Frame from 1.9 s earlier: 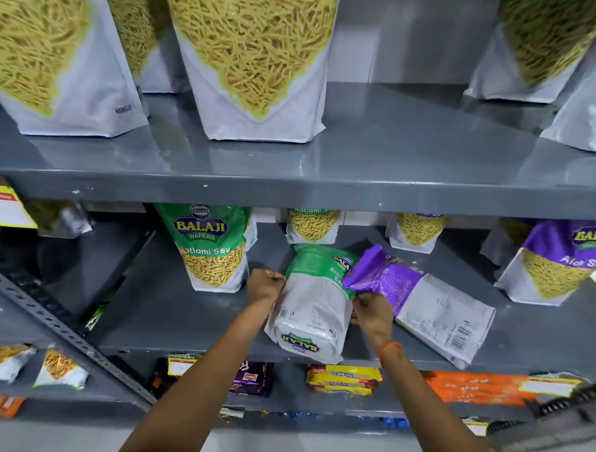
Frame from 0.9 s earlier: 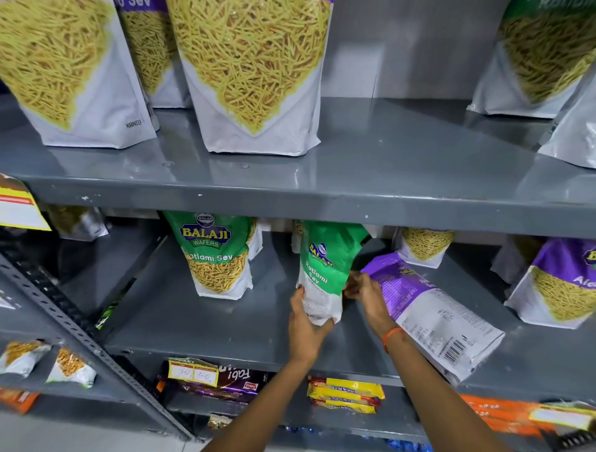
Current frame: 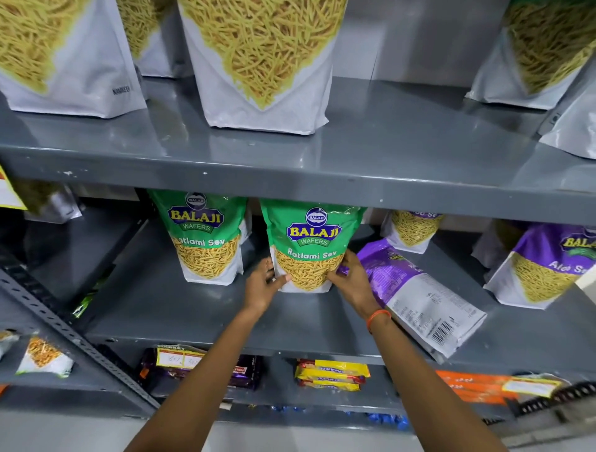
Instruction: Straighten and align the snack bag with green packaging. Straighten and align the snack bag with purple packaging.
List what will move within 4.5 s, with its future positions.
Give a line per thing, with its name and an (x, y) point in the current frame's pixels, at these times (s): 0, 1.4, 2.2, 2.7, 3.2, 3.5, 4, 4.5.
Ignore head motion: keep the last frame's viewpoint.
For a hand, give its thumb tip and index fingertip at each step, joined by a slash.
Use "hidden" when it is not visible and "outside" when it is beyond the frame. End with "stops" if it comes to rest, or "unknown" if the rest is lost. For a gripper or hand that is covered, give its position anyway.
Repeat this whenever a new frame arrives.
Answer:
purple Balaji Aloo Sev bag: (416, 296) (441, 254) (439, 261) (428, 257) (427, 258) (428, 255) (433, 255) (448, 253)
left hand: (292, 279)/(281, 268) (399, 256)/(403, 249) (450, 289)/(414, 274) (413, 280)/(403, 267) (407, 287)/(399, 269) (409, 289)/(399, 273) (419, 298)/(409, 281) (472, 302)/(466, 291)
right hand: (325, 276)/(334, 254) (472, 266)/(466, 261) (461, 300)/(454, 273) (444, 288)/(449, 265) (451, 274)/(452, 261) (455, 279)/(448, 261) (462, 292)/(451, 281) (518, 286)/(526, 265)

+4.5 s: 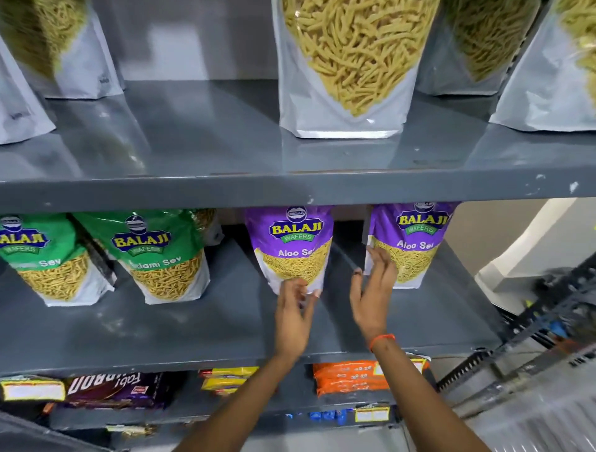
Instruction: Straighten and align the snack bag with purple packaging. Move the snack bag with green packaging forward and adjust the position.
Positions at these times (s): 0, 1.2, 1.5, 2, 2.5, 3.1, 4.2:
green Balaji Ratlami Sev bag: (153, 253) (153, 253) (153, 253) (153, 253) (153, 253) (154, 249) (103, 302)
purple Balaji Aloo Sev bag: (292, 245) (290, 241) (290, 241) (316, 271) (321, 284) (311, 289) (311, 289)
purple Balaji Aloo Sev bag: (408, 242) (450, 273) (461, 284) stops
left hand: (315, 292)/(307, 281) (423, 324)/(382, 281) (297, 282)/(244, 257) (298, 329)/(287, 308) (304, 340)/(286, 305) (154, 297)/(117, 263) (50, 319)/(12, 285)
right hand: (359, 270)/(368, 248) (474, 324)/(497, 304) (321, 284)/(342, 255) (337, 322)/(348, 296) (347, 325)/(374, 300) (175, 284)/(201, 255) (72, 330)/(88, 289)

